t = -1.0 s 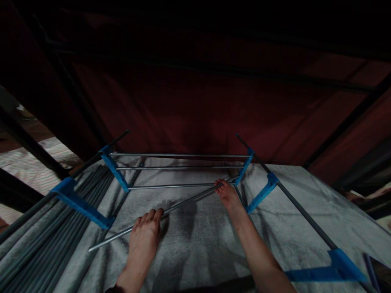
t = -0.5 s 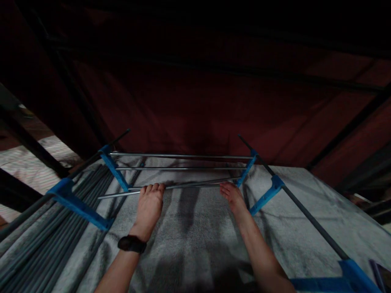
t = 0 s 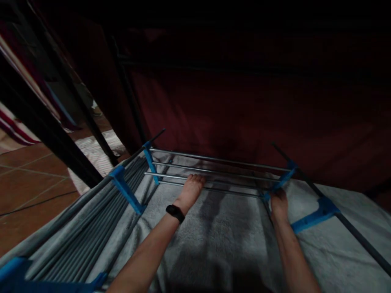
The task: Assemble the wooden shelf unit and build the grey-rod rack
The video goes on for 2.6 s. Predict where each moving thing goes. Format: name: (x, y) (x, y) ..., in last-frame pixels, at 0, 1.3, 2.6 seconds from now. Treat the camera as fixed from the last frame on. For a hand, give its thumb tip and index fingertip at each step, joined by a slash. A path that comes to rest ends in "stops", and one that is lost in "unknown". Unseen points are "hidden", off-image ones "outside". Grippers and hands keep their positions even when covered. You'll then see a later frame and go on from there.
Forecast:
rack side frame with blue brackets: (315, 217) (305, 221) hidden
left hand: (200, 184)/(204, 182) (207, 184)/(210, 184) (157, 176)/(155, 172)
right hand: (270, 193)/(270, 187) (261, 195)/(270, 186) (196, 183)/(189, 180)

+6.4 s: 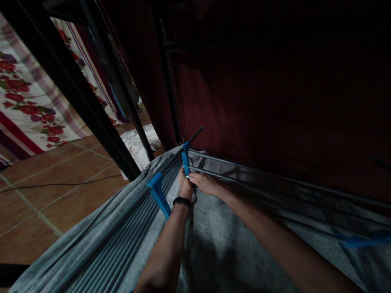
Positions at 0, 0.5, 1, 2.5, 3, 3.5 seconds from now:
right hand: (191, 180)/(187, 181) (191, 182)/(189, 181) (191, 182)/(189, 181) (306, 235)/(300, 225) (361, 237)/(359, 229) (355, 235)/(356, 230)

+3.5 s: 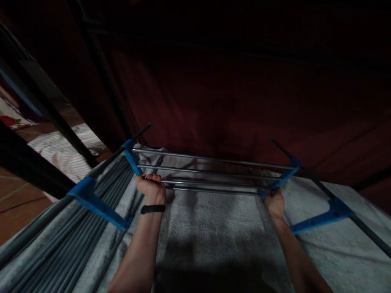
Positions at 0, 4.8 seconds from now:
grey metal rod: (209, 160) (207, 176)
rack side frame with blue brackets: (321, 219) (321, 227)
left hand: (137, 176)/(145, 177) (232, 189)/(234, 187)
right hand: (269, 192)/(270, 188) (284, 152)/(283, 161)

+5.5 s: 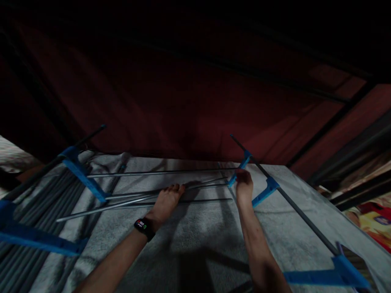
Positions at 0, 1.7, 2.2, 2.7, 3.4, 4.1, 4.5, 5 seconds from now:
grey metal rod: (160, 195) (165, 182) (173, 183) (174, 185) (172, 190) (171, 189) stops
rack side frame with blue brackets: (264, 194) (263, 194) (264, 197) (258, 201) (248, 208) hidden hidden hidden
left hand: (178, 193)/(185, 188) (190, 184)/(193, 180) (189, 187)/(192, 182) (190, 187)/(192, 182) (131, 200)/(133, 189) (103, 193)/(98, 190) (105, 196)/(100, 189) (102, 195)/(94, 191)
right hand: (239, 175)/(237, 170) (235, 185)/(233, 178) (235, 185)/(233, 179) unknown

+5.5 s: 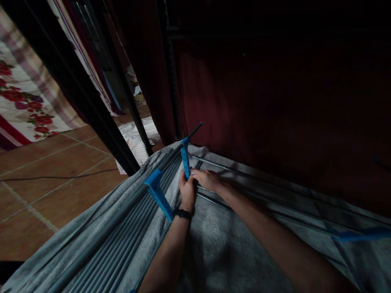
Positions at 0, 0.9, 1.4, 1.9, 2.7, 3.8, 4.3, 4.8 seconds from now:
right hand: (193, 177)/(188, 173) (193, 177)/(190, 176) (192, 178)/(192, 178) (201, 183)/(194, 173) (212, 172)/(205, 169) (295, 239)/(291, 218) (361, 246)/(370, 229) (358, 248)/(372, 234)

